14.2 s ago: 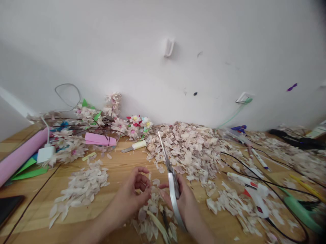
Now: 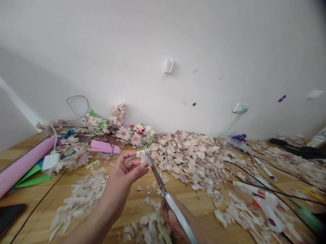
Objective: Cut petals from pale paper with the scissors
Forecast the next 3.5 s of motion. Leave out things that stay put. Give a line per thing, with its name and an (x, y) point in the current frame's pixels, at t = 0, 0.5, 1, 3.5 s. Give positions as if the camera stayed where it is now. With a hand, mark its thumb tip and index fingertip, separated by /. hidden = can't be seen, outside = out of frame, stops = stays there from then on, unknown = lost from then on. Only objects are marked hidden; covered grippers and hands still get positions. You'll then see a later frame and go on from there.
small pale paper piece: (144, 159) (143, 159) (142, 161) (159, 201)
left hand: (147, 161)/(135, 154) (145, 162)/(134, 154) (144, 162)/(133, 154) (152, 205)/(158, 185)

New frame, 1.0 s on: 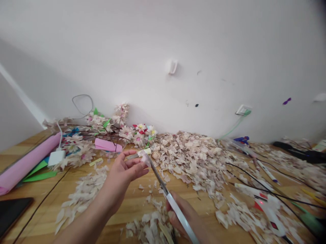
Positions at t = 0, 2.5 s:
small pale paper piece: (145, 160) (161, 199)
left hand: (147, 161)/(136, 152) (154, 203)/(160, 184)

